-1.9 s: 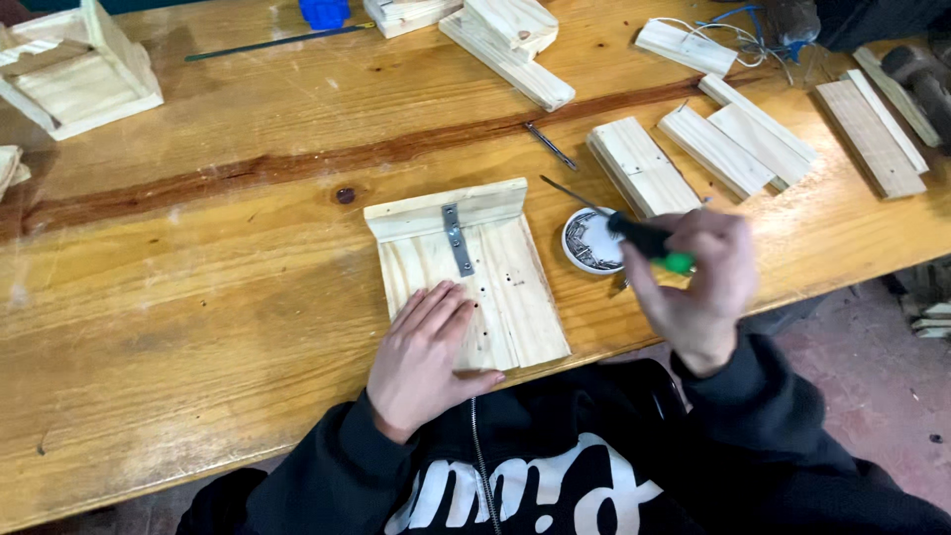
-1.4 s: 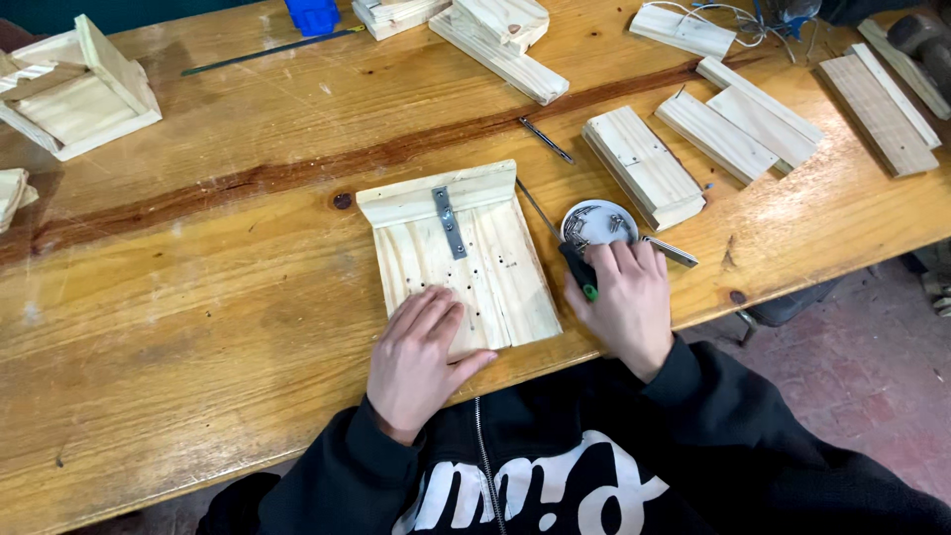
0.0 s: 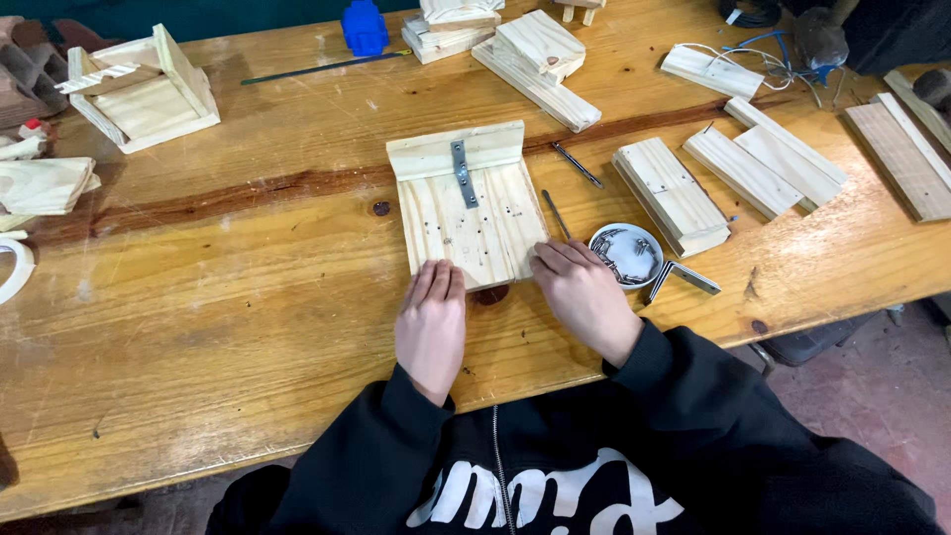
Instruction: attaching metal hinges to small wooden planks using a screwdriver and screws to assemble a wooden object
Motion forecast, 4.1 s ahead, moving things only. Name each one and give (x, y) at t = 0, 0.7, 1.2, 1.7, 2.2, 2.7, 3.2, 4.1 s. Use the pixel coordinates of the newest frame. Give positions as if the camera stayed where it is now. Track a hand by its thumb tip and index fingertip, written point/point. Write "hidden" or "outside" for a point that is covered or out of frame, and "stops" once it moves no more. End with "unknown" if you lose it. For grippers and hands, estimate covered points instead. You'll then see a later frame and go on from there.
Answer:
small wooden plank with pilot holes: (672, 190) (672, 190) (669, 182) (669, 187) (534, 309) (524, 325) (520, 326) (532, 341)
left hand: (463, 289)/(460, 273) (506, 321)/(533, 295) (551, 342)/(545, 315) (550, 340)/(543, 314) (500, 337)/(459, 261) (497, 357)/(486, 302) (506, 372)/(486, 310) (508, 364)/(513, 342)
right hand: (537, 274)/(531, 267) (630, 247)/(622, 237) (671, 231)/(721, 191) (687, 224)/(733, 184) (587, 341)/(594, 266) (580, 346)/(560, 291) (636, 307)/(636, 277) (730, 278)/(718, 279)

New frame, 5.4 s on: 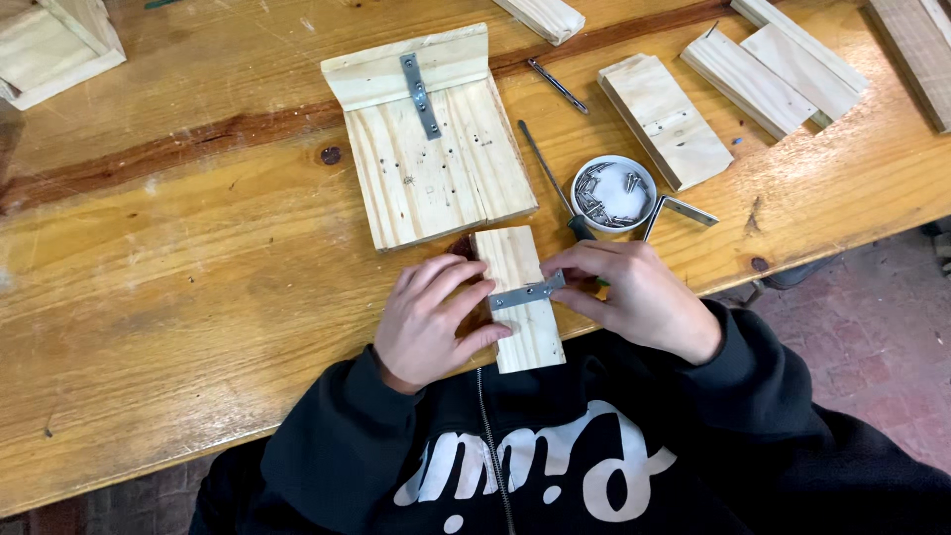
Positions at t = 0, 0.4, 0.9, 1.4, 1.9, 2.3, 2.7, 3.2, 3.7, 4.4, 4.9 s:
small metal screw: hidden hidden hidden hidden hidden hidden hidden (587, 207) (551, 243) (492, 303) (530, 278)
left hand: (511, 330)/(491, 286) (513, 332)/(492, 287) (512, 332)/(494, 289) (513, 332)/(495, 288) (515, 333)/(495, 289) (514, 331)/(496, 287) (517, 332)/(496, 287) (513, 327)/(498, 283) (497, 313)/(487, 291) (485, 305)/(491, 301) (518, 342)/(505, 299)
right hand: (558, 293)/(545, 268) (553, 296)/(545, 273) (552, 292)/(541, 270) (553, 294)/(543, 269) (623, 226)/(624, 193) (601, 210)/(599, 205) (599, 209)/(601, 211) (590, 210)/(590, 205) (496, 292)/(482, 301) (494, 299)/(483, 295) (536, 286)/(524, 219)

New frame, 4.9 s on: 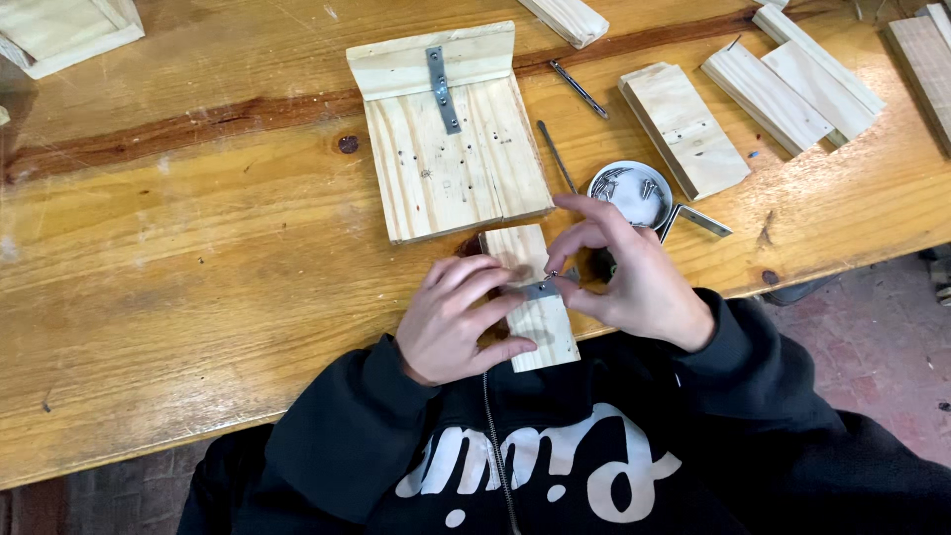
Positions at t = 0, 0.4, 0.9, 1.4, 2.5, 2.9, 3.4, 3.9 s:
green and black screwdriver: (587, 217) (587, 217) (587, 217) (589, 221) (677, 209) (630, 223) (620, 227) (619, 227)
left hand: (534, 340)/(522, 296) (540, 351)/(524, 300) (539, 354)/(523, 301) (545, 369)/(534, 297) (541, 381)/(539, 285) stops
right hand: (554, 285)/(549, 217) (554, 295)/(544, 213) (551, 296)/(532, 232) (589, 265)/(606, 230) (749, 186)/(879, 127) (674, 208)/(761, 138) (632, 212)/(728, 132) (612, 225)/(715, 149)

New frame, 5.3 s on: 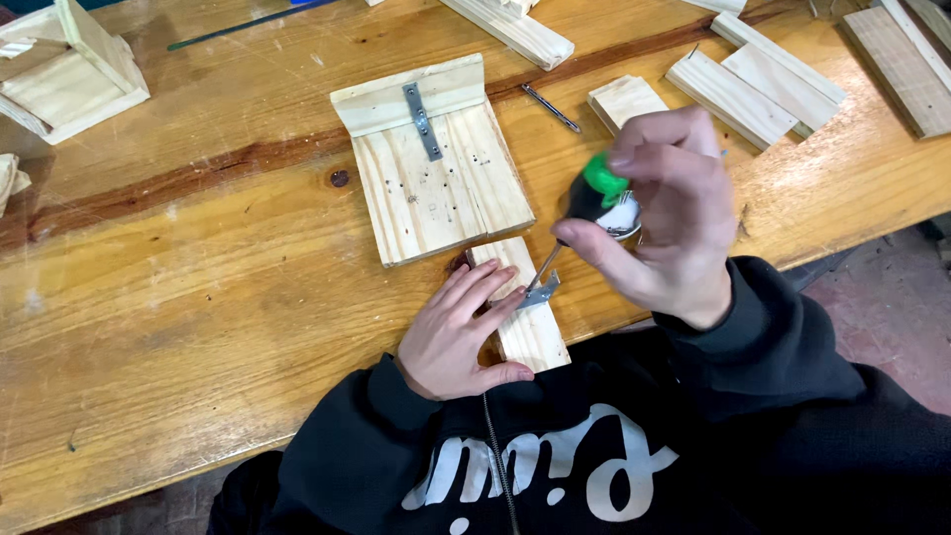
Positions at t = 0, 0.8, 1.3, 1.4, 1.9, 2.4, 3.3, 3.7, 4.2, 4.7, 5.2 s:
green and black screwdriver: (571, 229) (571, 231) (558, 236) (557, 236) (560, 233) (563, 231) (533, 271) (541, 256) stops
right hand: (559, 223)/(630, 158) (558, 214)/(625, 153) (565, 227)/(585, 174) (580, 219)/(583, 171) (553, 224)/(599, 165) (545, 221)/(605, 158) (547, 278)/(528, 245) (530, 258)/(564, 215) (542, 259)/(570, 215) (564, 254)/(572, 211) (538, 249)/(576, 206)

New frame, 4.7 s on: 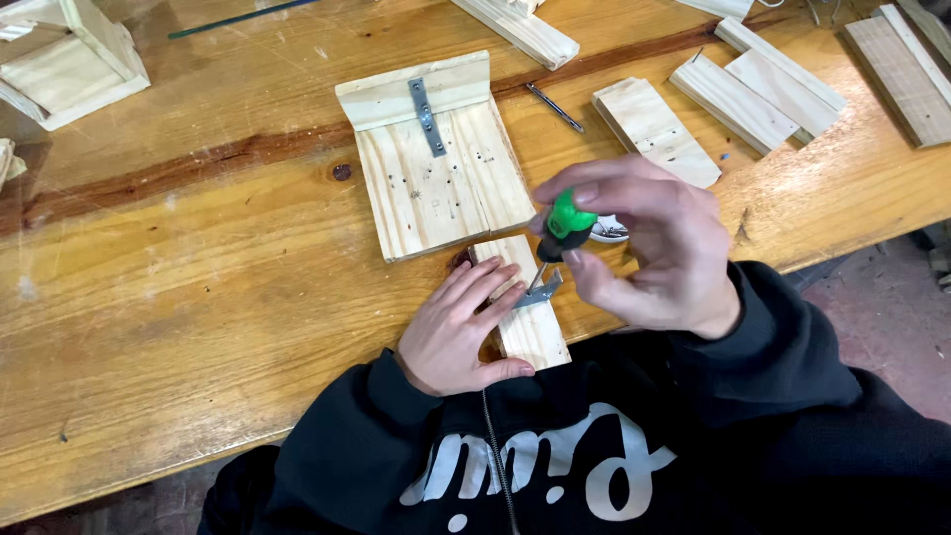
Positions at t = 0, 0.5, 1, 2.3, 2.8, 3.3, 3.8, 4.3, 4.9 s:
green and black screwdriver: (551, 250) (554, 250) (547, 255) (586, 208) (565, 227) stops
small metal screw: hidden hidden hidden hidden hidden hidden (587, 204) (504, 296) (501, 294)
left hand: (535, 376)/(527, 285) (535, 377)/(526, 283) (537, 375)/(529, 281) (530, 368)/(510, 287) (526, 366)/(509, 281) (532, 363)/(520, 277) (533, 360)/(511, 281) (525, 335)/(500, 289) (521, 328)/(498, 291)
right hand: (571, 250)/(582, 207) (545, 245)/(586, 202) (535, 254)/(564, 216) (597, 232)/(639, 244) (565, 259)/(599, 255) (595, 211)/(589, 206) (589, 213)/(593, 207) (509, 286)/(509, 289) (509, 287)/(512, 297)

